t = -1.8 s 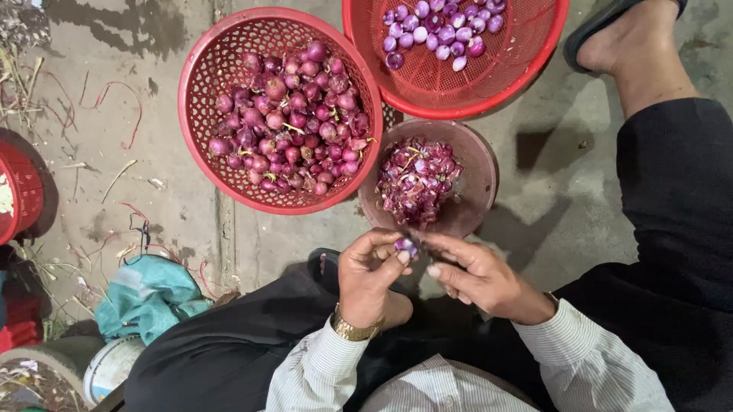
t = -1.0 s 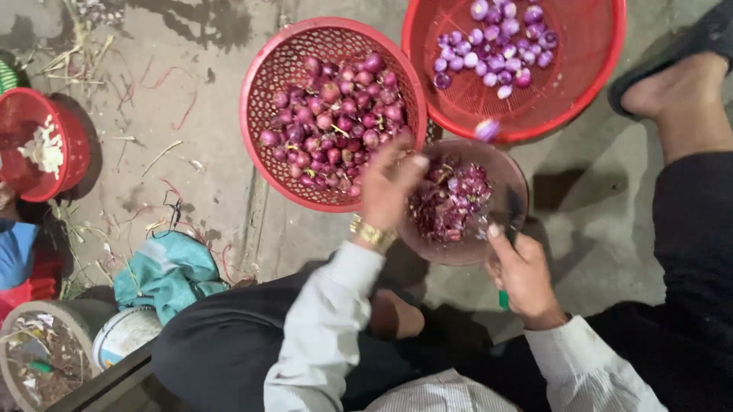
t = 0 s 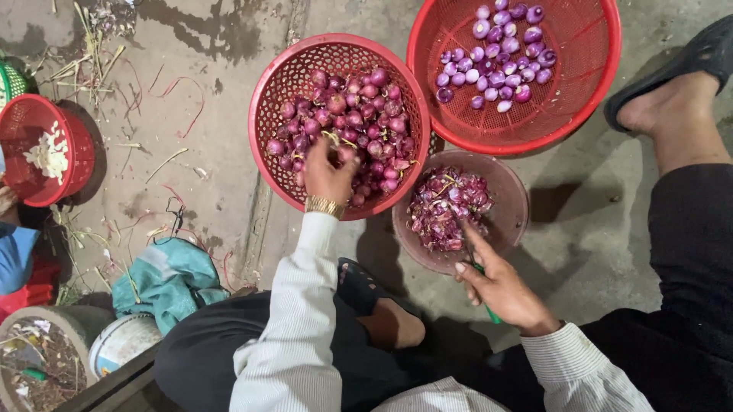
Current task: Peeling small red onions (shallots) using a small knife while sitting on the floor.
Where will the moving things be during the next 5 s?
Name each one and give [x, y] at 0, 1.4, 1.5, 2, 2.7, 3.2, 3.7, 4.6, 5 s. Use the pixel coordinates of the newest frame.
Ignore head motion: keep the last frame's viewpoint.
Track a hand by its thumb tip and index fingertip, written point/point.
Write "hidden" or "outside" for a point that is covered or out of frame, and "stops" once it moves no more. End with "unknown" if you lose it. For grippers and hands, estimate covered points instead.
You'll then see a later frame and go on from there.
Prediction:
small green-handled knife: [475, 263] [451, 278] [451, 275] [465, 285] [474, 273] [455, 280] [465, 272] [472, 274] [464, 281]
shallot with pale sprout: [340, 153] [423, 265] [429, 267] [439, 266] [406, 245] [424, 261] [429, 259] [433, 254] [433, 261]
left hand: [355, 161]/[334, 144] [442, 279]/[422, 262] [445, 277]/[425, 264] [451, 286]/[433, 262] [409, 254]/[400, 235] [440, 269]/[422, 255] [429, 270]/[421, 246] [427, 263]/[425, 241] [433, 272]/[423, 247]
right hand: [460, 265]/[464, 223] [453, 297]/[443, 254] [452, 289]/[442, 250] [461, 284]/[448, 251] [473, 279]/[469, 239] [454, 293]/[442, 259] [462, 275]/[456, 257] [478, 272]/[465, 239] [468, 285]/[455, 248]

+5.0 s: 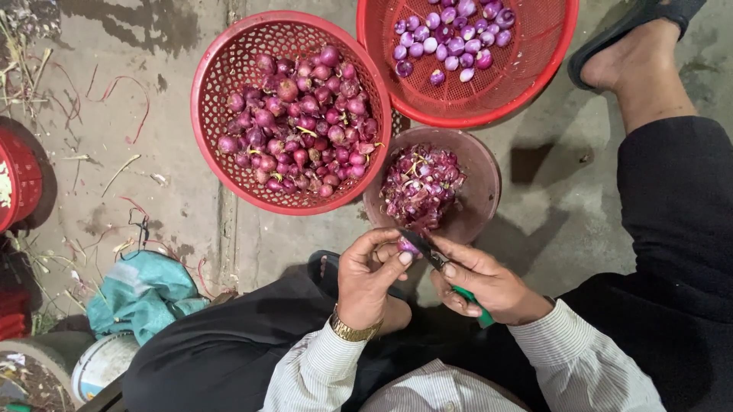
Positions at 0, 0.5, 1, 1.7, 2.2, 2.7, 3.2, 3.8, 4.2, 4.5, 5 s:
small green-handled knife: [442, 263] [447, 259] [446, 265] [444, 259] [445, 261] [438, 264] [452, 249] [442, 260] [437, 258] [452, 245] [444, 258]
right hand: [447, 267]/[430, 230] [451, 259]/[434, 225] [452, 266]/[438, 222] [449, 259]/[434, 224] [450, 263]/[432, 225] [438, 266]/[426, 219] [454, 248]/[442, 211] [443, 269]/[427, 229] [440, 261]/[428, 222] [452, 245]/[447, 203] [444, 261]/[426, 228]

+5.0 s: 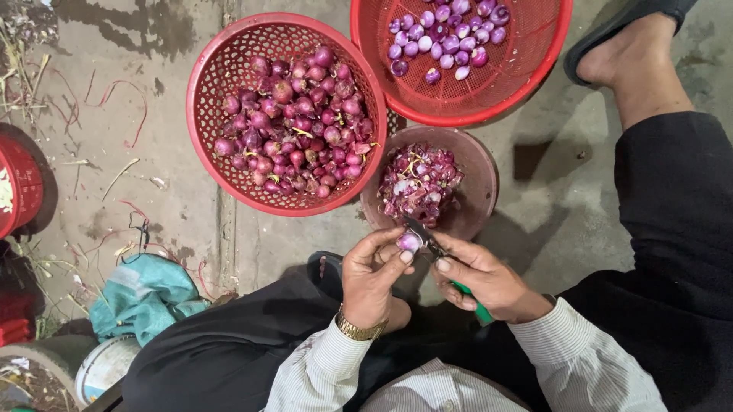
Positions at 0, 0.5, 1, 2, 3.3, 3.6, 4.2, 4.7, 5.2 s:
left hand: [410, 258]/[398, 233] [408, 252]/[398, 227] [409, 254]/[398, 229] [412, 252]/[397, 237] [401, 247]/[397, 233] [398, 243]/[403, 229] [417, 256]/[408, 236] [394, 241]/[397, 216] [405, 250]/[402, 227]
right hand: [442, 260]/[423, 228] [447, 260]/[431, 225] [442, 265]/[426, 224] [440, 262]/[427, 228] [443, 272]/[428, 229] [445, 257]/[433, 222] [438, 264]/[424, 231] [447, 260]/[434, 216] [444, 254]/[424, 226]

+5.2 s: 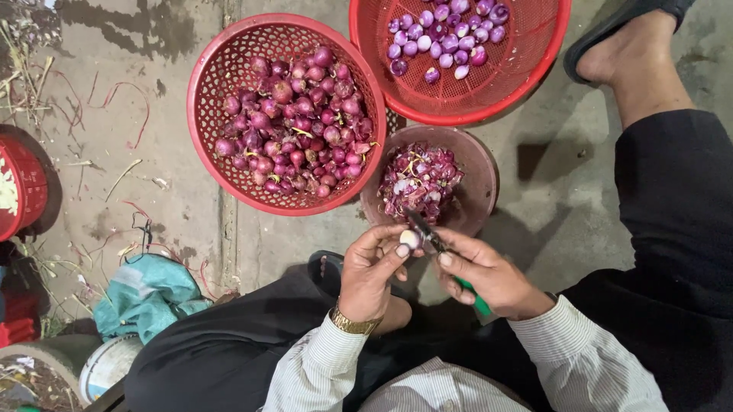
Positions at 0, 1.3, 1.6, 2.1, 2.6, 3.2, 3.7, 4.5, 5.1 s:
small green-handled knife: [443, 252] [479, 231] [458, 212] [439, 223] [431, 215] [435, 248] [445, 254] [428, 275] [428, 263]
shallot with pale sprout: [409, 240] [425, 121] [464, 84] stops
shallot with green sprout: hidden hidden hidden hidden hidden [399, 224] [397, 258] [396, 262] [409, 263]
left hand: [404, 249]/[402, 227] [375, 153]/[364, 134] [292, 154]/[287, 149] [315, 143]/[314, 136] [333, 143]/[336, 133] [402, 233]/[400, 210] [396, 262]/[393, 240] [414, 274]/[397, 254] [418, 277]/[405, 259]
right hand: [444, 254]/[424, 225] [470, 209]/[479, 245] [439, 222]/[456, 192] [417, 243]/[434, 183] [427, 238]/[425, 199] [439, 239]/[424, 206] [453, 254]/[435, 231] [439, 296]/[420, 249] [435, 283]/[423, 253]

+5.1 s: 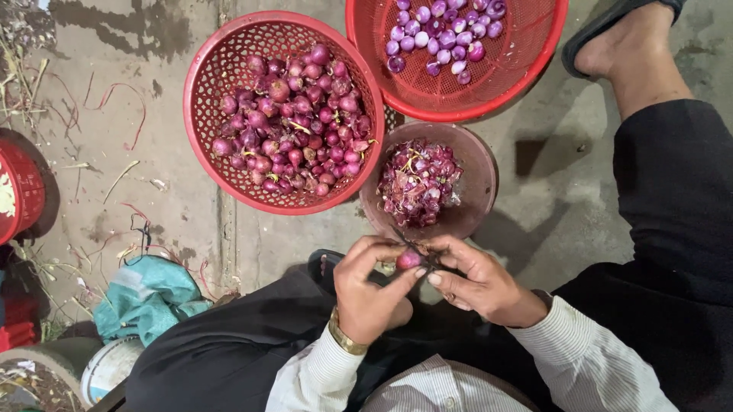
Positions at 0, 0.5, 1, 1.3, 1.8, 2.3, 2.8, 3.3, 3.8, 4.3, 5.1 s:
small green-handled knife: [428, 260] [453, 262] [428, 258] [433, 263] [450, 264] [438, 257] [440, 250] [439, 257] [442, 244] [435, 256] [452, 229]
shallot with green sprout: [409, 260] [377, 231] [393, 245] [402, 251] [396, 237] [403, 238] [405, 240] [403, 241] [403, 240] [403, 241] [389, 235]
left hand: [418, 274]/[405, 255] [373, 240]/[369, 220] [414, 253]/[392, 239] [414, 261]/[403, 248] [382, 236]/[388, 220] [399, 248]/[393, 224] [399, 247]/[397, 226] [402, 250]/[397, 225] [403, 250]/[399, 222] [406, 253]/[395, 223] [385, 244]/[386, 213]
right hand: [436, 280]/[423, 250] [458, 254]/[441, 231] [436, 271]/[418, 237] [432, 269]/[416, 244] [435, 238]/[430, 197] [446, 261]/[429, 221] [444, 253]/[428, 216] [444, 262]/[428, 219] [445, 248]/[430, 217] [440, 263]/[420, 221] [452, 230]/[442, 200]

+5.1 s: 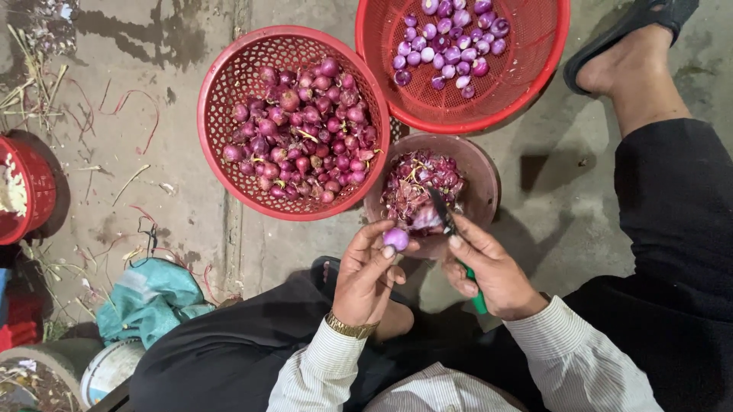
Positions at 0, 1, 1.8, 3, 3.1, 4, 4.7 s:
small green-handled knife: [454, 237] [432, 226] [436, 255] [433, 267] [433, 266] [422, 260] [437, 260]
shallot with green sprout: [395, 239] hidden [432, 87] stops
left hand: [389, 250]/[390, 220] [301, 165]/[298, 159] [401, 260]/[393, 237] [404, 268]/[395, 238] [400, 261]/[393, 241] [406, 266]/[396, 253] [394, 259]/[394, 234]
right hand: [454, 238]/[444, 209] [427, 242]/[423, 214] [443, 261]/[426, 234] [429, 278]/[414, 245] [429, 275]/[415, 241] [428, 281]/[414, 247] [433, 270]/[428, 221]

